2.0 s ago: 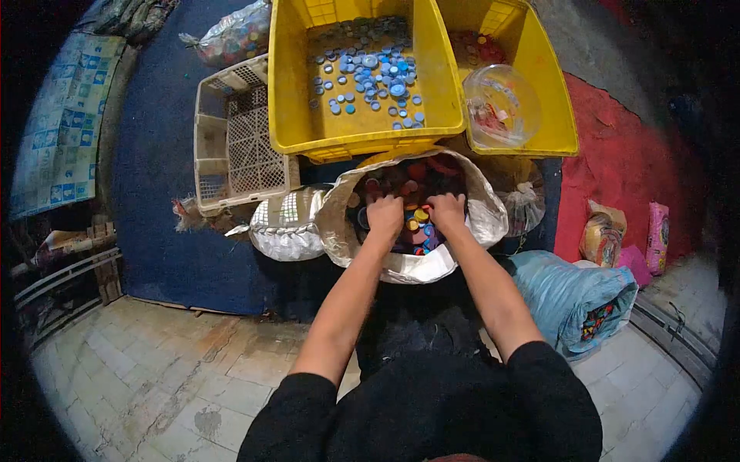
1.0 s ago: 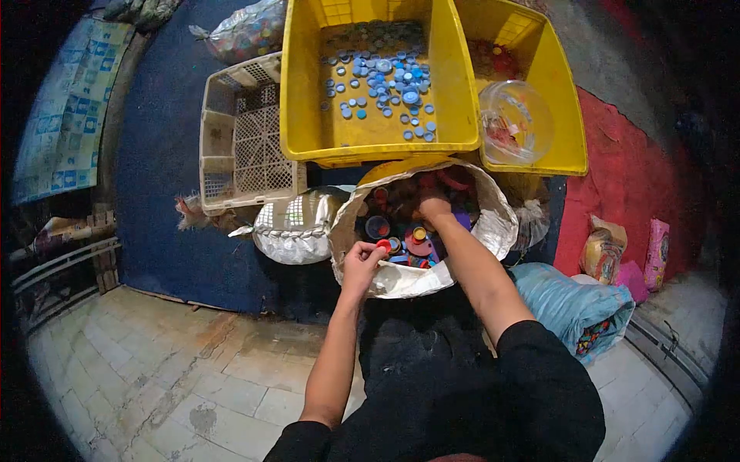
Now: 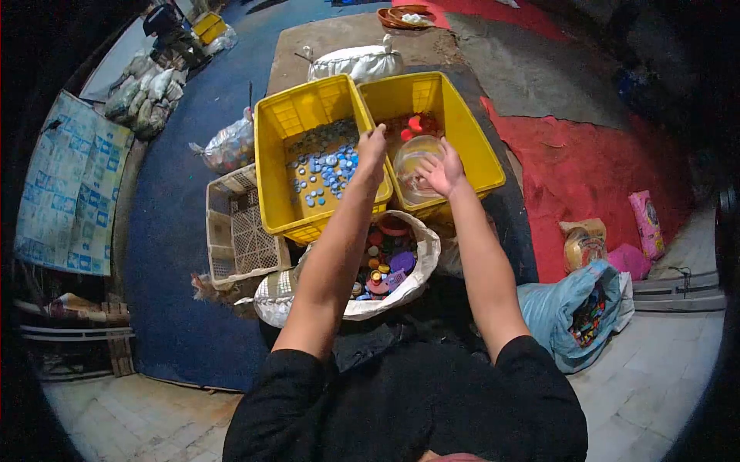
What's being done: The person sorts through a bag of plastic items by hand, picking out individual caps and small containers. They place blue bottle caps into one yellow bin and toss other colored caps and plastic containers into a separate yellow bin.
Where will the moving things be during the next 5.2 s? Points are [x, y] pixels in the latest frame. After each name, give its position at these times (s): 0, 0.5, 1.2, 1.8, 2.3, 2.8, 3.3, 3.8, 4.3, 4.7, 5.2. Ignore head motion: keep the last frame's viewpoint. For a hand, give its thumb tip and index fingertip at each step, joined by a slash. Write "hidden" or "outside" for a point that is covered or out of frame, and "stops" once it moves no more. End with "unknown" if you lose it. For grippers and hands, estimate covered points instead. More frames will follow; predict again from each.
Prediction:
small bunch of red caps: hidden hidden hidden [397, 274] [404, 276] [396, 273] [387, 269] [378, 265] [398, 275] [409, 284] [420, 120]
red bottle cap: hidden hidden hidden hidden hidden [340, 286] [341, 290] [368, 273] [370, 278] [387, 281] [405, 118]
left hand: [382, 124]/[383, 131] [358, 286]/[356, 283] [363, 305]/[359, 302] [378, 255]/[374, 251] [378, 262]/[375, 264] [338, 287]/[339, 288] [340, 290]/[341, 293] [367, 271]/[371, 273] [369, 275]/[372, 273] [377, 276]/[383, 272] [373, 144]/[385, 149]
right hand: [443, 140]/[432, 149] [391, 260]/[389, 257] [379, 279]/[380, 278] [405, 274]/[401, 268] [412, 272]/[406, 269] [381, 253]/[386, 252] [377, 253]/[383, 253] [380, 271]/[390, 266] [399, 265]/[396, 261] [415, 266]/[403, 272] [448, 161]/[433, 170]

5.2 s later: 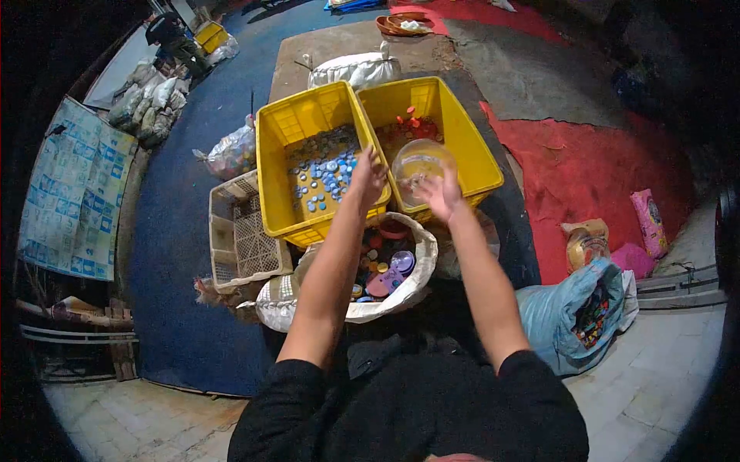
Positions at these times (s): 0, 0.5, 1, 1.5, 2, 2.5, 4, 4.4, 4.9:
round pink lid: [379, 285] [379, 285] [379, 285] [379, 285] [377, 279] [416, 280] [396, 245] [383, 274] [370, 261]
round purple lid: [402, 261] [402, 261] [402, 261] [402, 261] [402, 261] [405, 253] [357, 288] [371, 290] [359, 292]
translucent lilac plastic piece: [392, 277] [393, 280] [394, 282] [395, 267] [397, 251] hidden hidden hidden hidden
left hand: [369, 146]/[381, 151] [385, 302]/[379, 298] [390, 332]/[392, 329] [398, 340]/[394, 337] [383, 309]/[382, 304] [412, 260]/[396, 252] [361, 286]/[346, 278] [375, 290]/[355, 278] [358, 286]/[349, 284]
right hand: [443, 161]/[429, 171] [382, 260]/[383, 254] [393, 295]/[399, 275] [385, 302]/[389, 282] [377, 296]/[390, 265] [400, 290]/[423, 270] [384, 260]/[402, 232] [381, 290]/[388, 257] [374, 274]/[371, 244]

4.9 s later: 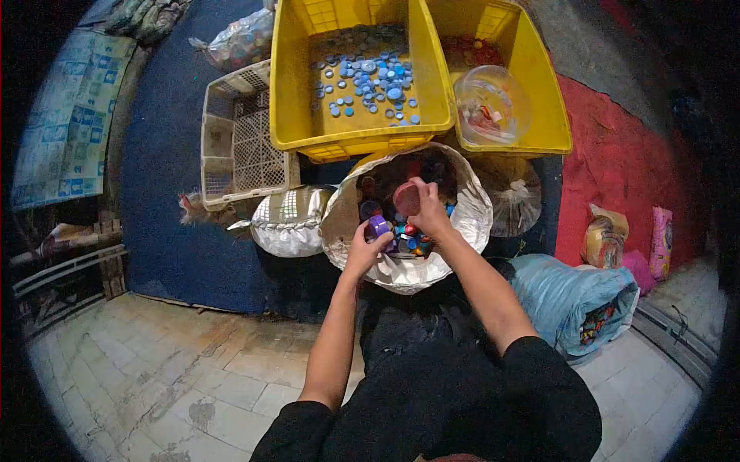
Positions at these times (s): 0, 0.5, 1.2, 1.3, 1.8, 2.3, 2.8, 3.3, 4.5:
round pink lid: [406, 199] [418, 194] [426, 204] hidden hidden hidden hidden hidden hidden
round purple lid: [379, 228] [373, 217] [384, 221] [405, 210] [479, 131] [474, 100] stops
large red-orange lid: [417, 223] [417, 223] [428, 211] [437, 219] [490, 146] [489, 110] stops
round black lid: [370, 209] [370, 209] [370, 209] [370, 209] [370, 209] [370, 209] [370, 209] [439, 222] [433, 191]
left hand: [390, 234]/[374, 223] [385, 224]/[361, 205] [388, 226]/[381, 207] [411, 225]/[403, 202] [509, 139]/[503, 133] [423, 190]/[418, 183] [375, 274]/[370, 270] [379, 268]/[378, 260] [414, 259]/[407, 241]
right hand: [409, 217]/[414, 180] [412, 215]/[432, 174] [436, 222]/[425, 184] [457, 227]/[440, 190] [531, 132]/[509, 127] [489, 183]/[483, 179] [373, 248]/[376, 228] [452, 204]/[448, 208] [440, 205]/[440, 207]

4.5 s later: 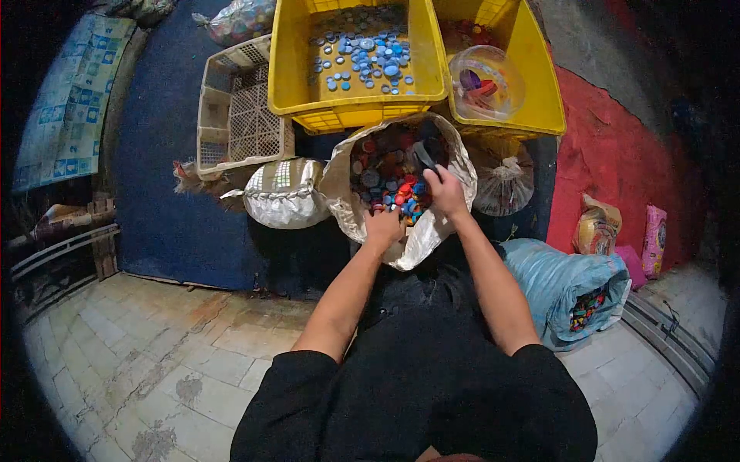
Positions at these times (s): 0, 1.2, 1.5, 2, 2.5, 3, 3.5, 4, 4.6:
red bottle cap: hidden hidden hidden hidden hidden hidden [391, 201] [397, 227] [401, 219]
small bunch of red caps: hidden hidden hidden hidden [405, 186] [445, 196] hidden hidden [416, 192]
left hand: [405, 228]/[398, 210] [397, 227]/[394, 216] [379, 208]/[371, 195] [406, 235]/[404, 229] [399, 225]/[393, 219] [403, 193]/[397, 187] [392, 203]/[384, 204] [398, 229]/[393, 224] [400, 222]/[398, 215]
right hand: [430, 169]/[431, 172] [409, 206]/[403, 196] [429, 230]/[431, 221] [418, 223]/[428, 214] [405, 194]/[408, 186] [441, 196]/[444, 193] [423, 194]/[424, 193] stops

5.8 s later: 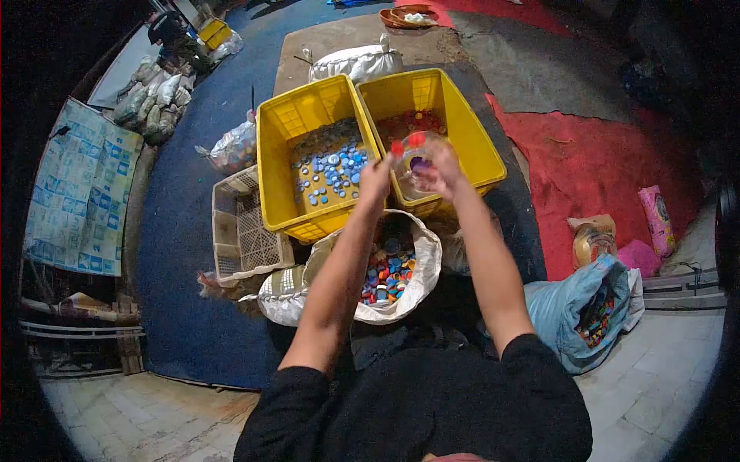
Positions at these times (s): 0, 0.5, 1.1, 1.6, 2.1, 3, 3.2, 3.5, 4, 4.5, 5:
red bottle cap: hidden hidden [381, 275] [390, 271] [402, 267] [401, 283] [399, 281] [392, 134] hidden hidden hidden
left hand: [390, 156]/[393, 165] [383, 284]/[380, 281] [390, 324]/[388, 321] [379, 315]/[378, 310] [384, 276]/[378, 270] [386, 288]/[386, 288] [382, 280]/[382, 280] [378, 137]/[375, 135] [382, 289]/[377, 280] [395, 318]/[389, 315] [384, 300]/[379, 299]
right hand: [429, 144]/[424, 146] [426, 253]/[423, 252] [381, 278]/[381, 267] [384, 276]/[384, 269] [397, 271]/[399, 266] [402, 280]/[399, 275] [400, 274]/[397, 271] [420, 158]/[417, 152] [384, 260]/[385, 259] [393, 301]/[391, 288] [396, 294]/[396, 286]

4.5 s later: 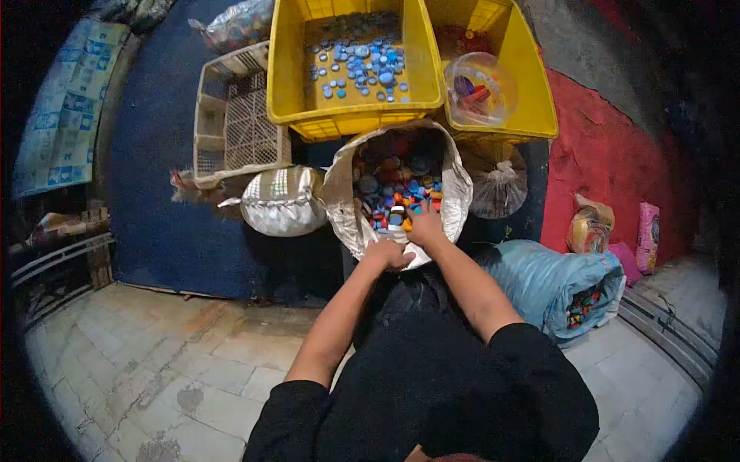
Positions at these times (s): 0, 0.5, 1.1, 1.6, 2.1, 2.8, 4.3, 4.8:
small bunch of blue caps: hidden hidden [395, 210] [385, 214] [373, 218] [367, 231] hidden hidden
left hand: [414, 257]/[404, 249] [404, 231]/[396, 227] [400, 213]/[388, 205] [394, 195]/[405, 192] [363, 203]/[375, 205] [362, 219]/[369, 216] [336, 107]/[339, 103] [404, 256]/[395, 242]
right hand: [410, 232]/[409, 216] [416, 226]/[416, 216] [412, 208]/[415, 198] [410, 203]/[409, 194] [426, 207]/[423, 190] [407, 191]/[403, 184] [421, 99]/[426, 90] [415, 244]/[412, 240]

